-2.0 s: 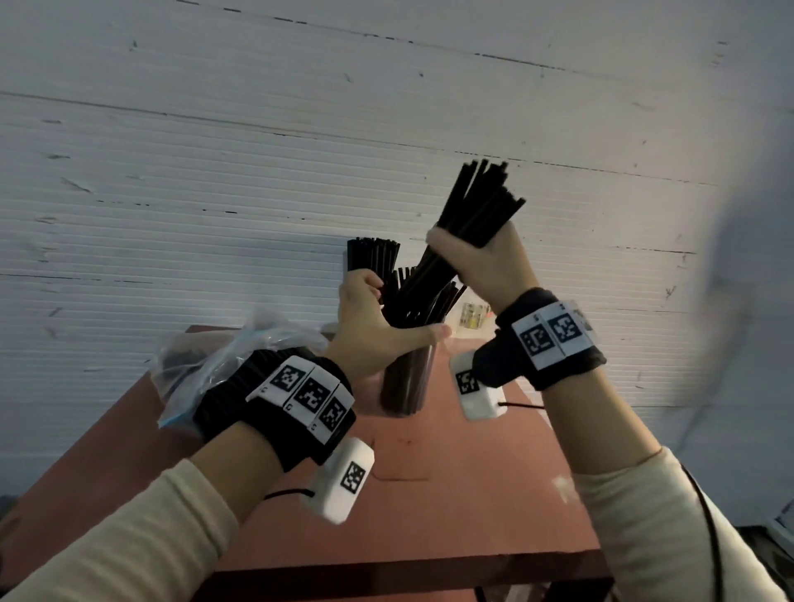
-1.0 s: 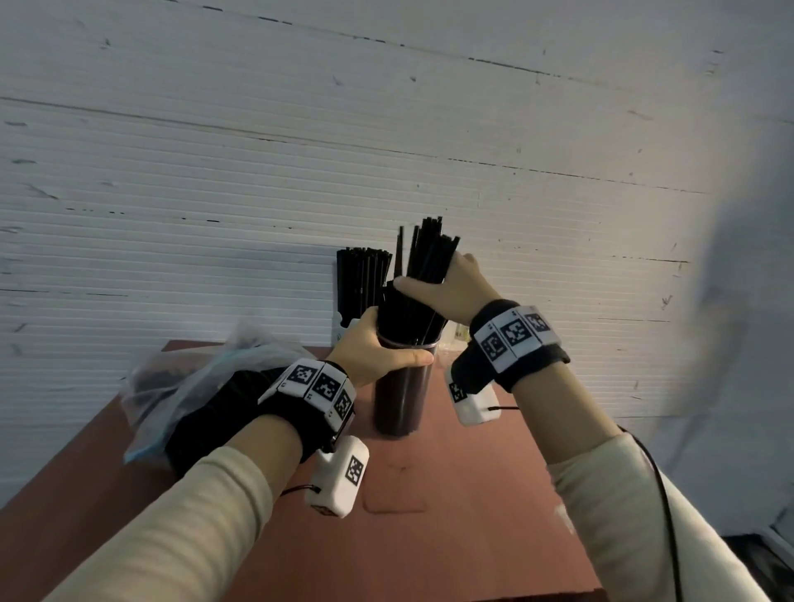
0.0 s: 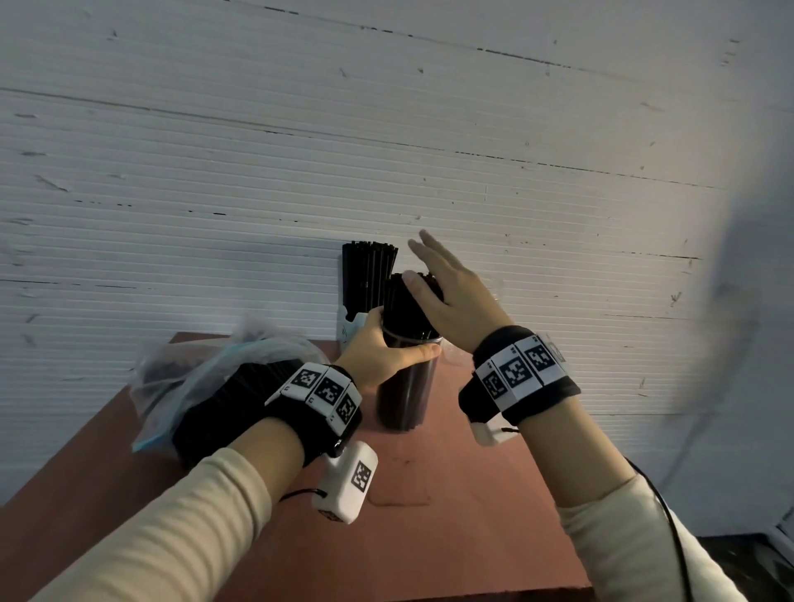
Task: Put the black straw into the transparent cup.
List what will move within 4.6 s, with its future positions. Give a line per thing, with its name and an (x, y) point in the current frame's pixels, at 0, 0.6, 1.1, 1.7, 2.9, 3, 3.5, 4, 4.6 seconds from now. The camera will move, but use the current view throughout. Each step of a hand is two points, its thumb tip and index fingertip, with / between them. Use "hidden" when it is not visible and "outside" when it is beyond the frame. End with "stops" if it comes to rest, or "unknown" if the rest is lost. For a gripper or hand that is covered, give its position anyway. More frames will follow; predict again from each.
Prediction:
transparent cup: (407, 384) (385, 379) stops
bundle of black straws: hidden hidden hidden (237, 383) (327, 385) (341, 381) (373, 370) (372, 389) (364, 388)
plastic bag of black straws: (221, 391) (254, 391) (221, 406) (224, 400) (215, 390) (210, 388) (216, 392) stops
left hand: (437, 346)/(403, 311) (269, 334)/(293, 317) (190, 386)/(230, 366) (196, 353)/(229, 332) (320, 401)/(310, 394) (325, 384)/(318, 387) (418, 357)/(409, 366) (407, 395)/(400, 395) (410, 406)/(396, 421)
right hand: (405, 272)/(405, 241) (302, 324)/(297, 316) (235, 401)/(241, 387) (244, 391)/(209, 382) (326, 409)/(297, 397) (325, 401)/(301, 373) (368, 284)/(349, 243) (349, 340)/(347, 300) (336, 347)/(331, 320)

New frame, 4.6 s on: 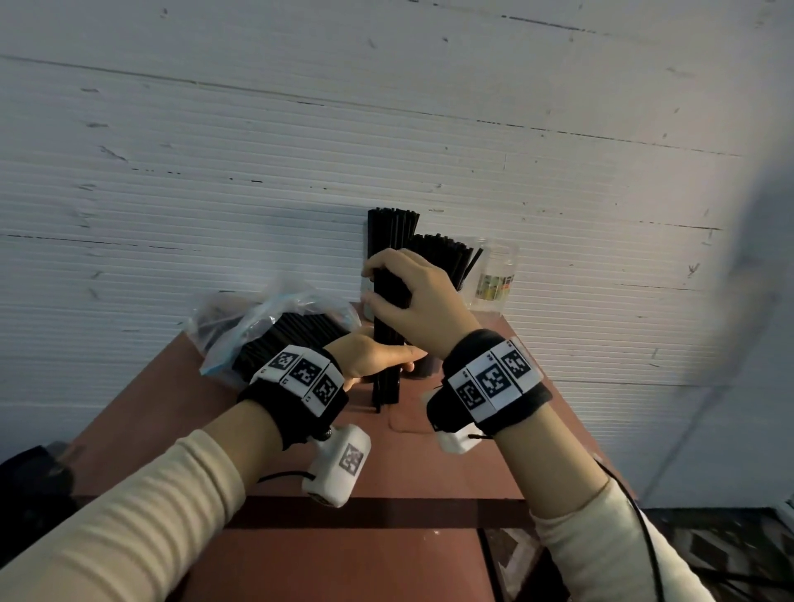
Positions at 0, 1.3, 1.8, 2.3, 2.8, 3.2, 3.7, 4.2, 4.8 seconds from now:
transparent cup: (424, 360) (427, 320) (426, 322) (425, 325) (421, 327) (411, 337) stops
bundle of black straws: (388, 329) (472, 210) (441, 236) (426, 273) hidden hidden hidden hidden hidden
bundle of black straws: hidden hidden hidden hidden hidden hidden hidden (284, 329) (322, 322)
plastic bag of black straws: (267, 335) (267, 335) (267, 335) (267, 335) (267, 335) (282, 347) (271, 347) (265, 347) (276, 349)
left hand: (428, 348)/(415, 363) (450, 304)/(431, 268) (451, 305)/(430, 266) (450, 306)/(428, 275) (441, 317)/(397, 257) (292, 288)/(303, 280) (252, 299)/(284, 290) (248, 297)/(283, 281) (285, 323)/(298, 275)
right hand: (366, 290)/(362, 268) (452, 204)/(460, 212) (436, 212)/(445, 161) (427, 239)/(415, 224) (404, 237)/(404, 197) (317, 299)/(321, 297) (276, 341)/(269, 316) (284, 330)/(273, 321) (339, 345)/(312, 330)

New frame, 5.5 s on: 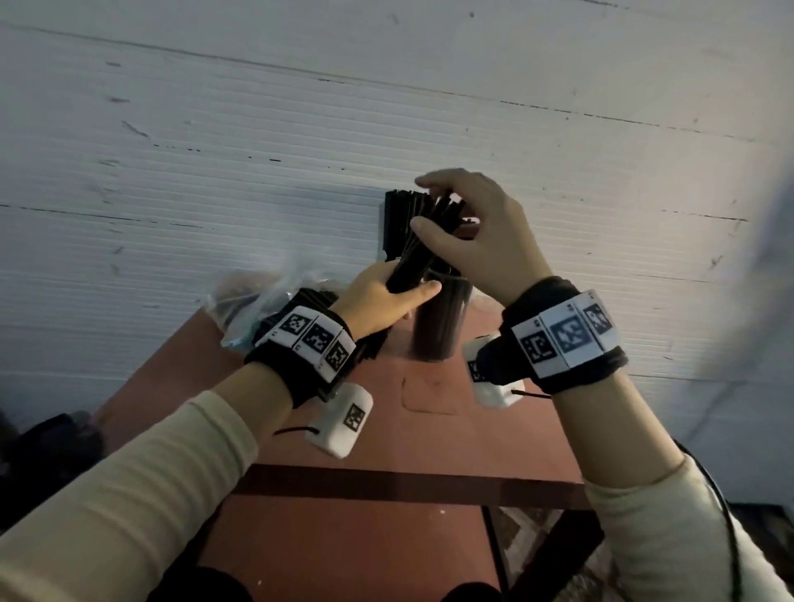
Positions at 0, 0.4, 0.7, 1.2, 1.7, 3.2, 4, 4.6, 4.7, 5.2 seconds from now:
bundle of black straws: (407, 273) (403, 303) (401, 316) (398, 284) (392, 316) (497, 189) (506, 202) (485, 217) (486, 218) (477, 214)
left hand: (438, 281)/(420, 296) (433, 320)/(425, 335) (445, 335)/(427, 353) (423, 319)/(428, 312) (430, 339)/(415, 362) (465, 299)/(460, 257) (458, 281)/(465, 262) (471, 303)/(470, 257) (471, 301)/(464, 259) (465, 291)/(442, 256)
right hand: (418, 216)/(418, 182) (393, 258)/(391, 223) (393, 264)/(389, 243) (378, 262)/(398, 188) (378, 277)/(383, 232) (477, 174)/(482, 179) (479, 192)/(483, 199) (452, 224)/(460, 231) (451, 223)/(461, 231) (489, 166)/(488, 139)

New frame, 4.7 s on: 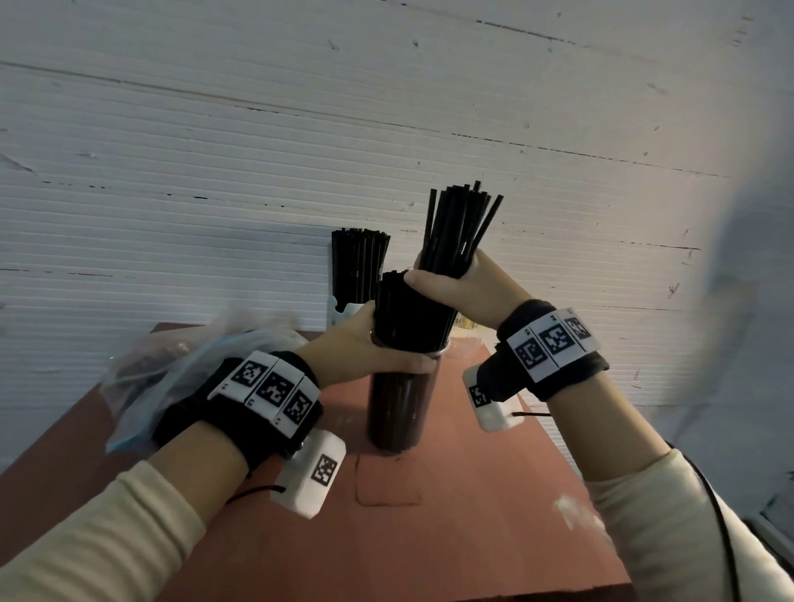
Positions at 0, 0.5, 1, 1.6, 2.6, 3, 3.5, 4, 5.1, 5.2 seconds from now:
transparent cup: (402, 397) (401, 384) stops
bundle of black straws: (443, 267) (432, 265) (423, 305) hidden hidden hidden hidden hidden hidden hidden
left hand: (431, 366)/(421, 313) (424, 351)/(397, 306) (425, 351)/(400, 312) (420, 354)/(405, 310) (422, 353)/(408, 317) (426, 350)/(396, 309) (423, 350)/(392, 307) (415, 358)/(394, 311) (408, 350)/(377, 318) (406, 347)/(376, 317)
right hand: (403, 274)/(416, 282) (443, 210)/(440, 179) (428, 283)/(420, 258) (469, 220)/(492, 169) (437, 284)/(416, 284) (436, 232)/(456, 176) (426, 252)/(419, 234) (424, 280)/(414, 279) (423, 267)/(405, 239) (425, 269)/(417, 226)

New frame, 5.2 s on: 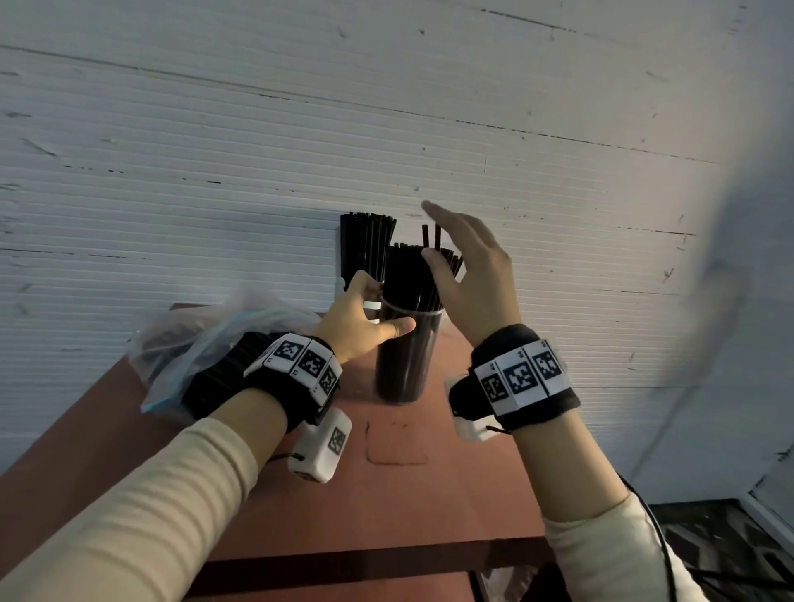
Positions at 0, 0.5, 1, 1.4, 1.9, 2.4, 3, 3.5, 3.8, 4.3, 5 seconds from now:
transparent cup: (406, 354) (406, 352) (406, 353) (405, 354) (405, 353) (405, 352) (405, 353) (405, 353) (407, 349) (413, 344) (412, 300)
left hand: (413, 322)/(384, 294) (416, 318)/(387, 293) (414, 319)/(387, 292) (416, 318)/(387, 292) (416, 317)/(387, 293) (416, 316)/(387, 292) (422, 320)/(391, 293) (419, 318)/(391, 292) (418, 319)/(390, 294) (414, 311)/(393, 282) (387, 283)/(356, 276)
right hand: (432, 247)/(426, 206) (434, 274)/(433, 279) (433, 272)/(443, 270) (431, 270)/(434, 271) (434, 268)/(427, 267) (423, 273)/(423, 278) (423, 297)/(427, 307) (425, 293)/(428, 305) (428, 281)/(435, 274) (404, 307)/(437, 289) (407, 271)/(431, 264)

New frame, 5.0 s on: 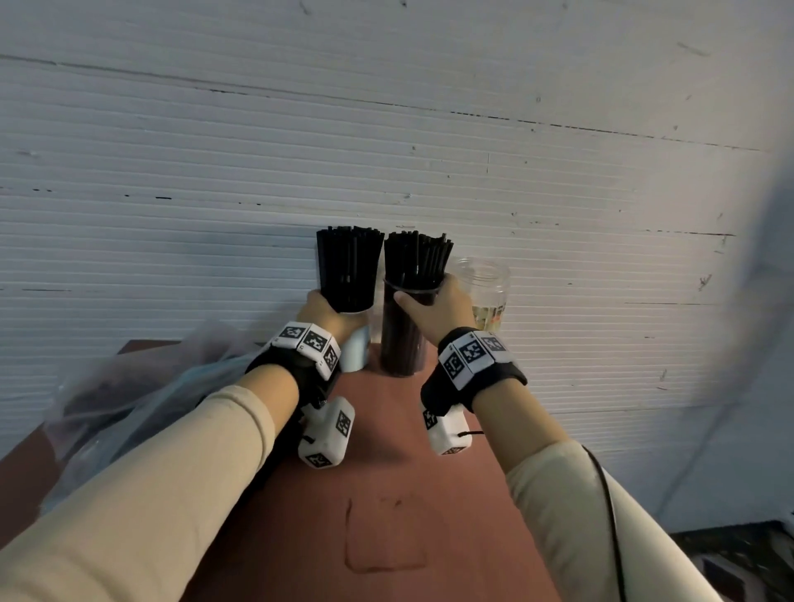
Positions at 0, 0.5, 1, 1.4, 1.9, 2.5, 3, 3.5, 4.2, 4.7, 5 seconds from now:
bundle of black straws: hidden hidden hidden hidden hidden hidden (202, 409) (217, 415) (294, 394) (303, 419) (310, 439)
clear plastic jar with label: (483, 302) (483, 302) (474, 318) (444, 364) (389, 396) stops
plastic bag of black straws: (155, 397) (155, 397) (155, 397) (155, 397) (212, 434) (180, 435) (133, 451) (129, 476) outside stops
left hand: (376, 309)/(341, 301) (370, 317)/(343, 307) (376, 318)/(352, 305) (345, 317)/(313, 287) (198, 411)/(233, 373) (145, 380)/(209, 363) (130, 387)/(193, 361) (162, 430)/(205, 370) (356, 393)/(339, 407) (379, 438)/(373, 416) (386, 476)/(364, 454)
right hand: (398, 296)/(428, 285) (430, 291)/(480, 258) (458, 293)/(504, 280) (421, 329)/(480, 305) (373, 333)/(460, 276) (180, 432)/(199, 389) (202, 429)/(192, 401) (238, 446)/(204, 422) (307, 317)/(284, 230) (248, 364)/(254, 267) (280, 375)/(254, 353)

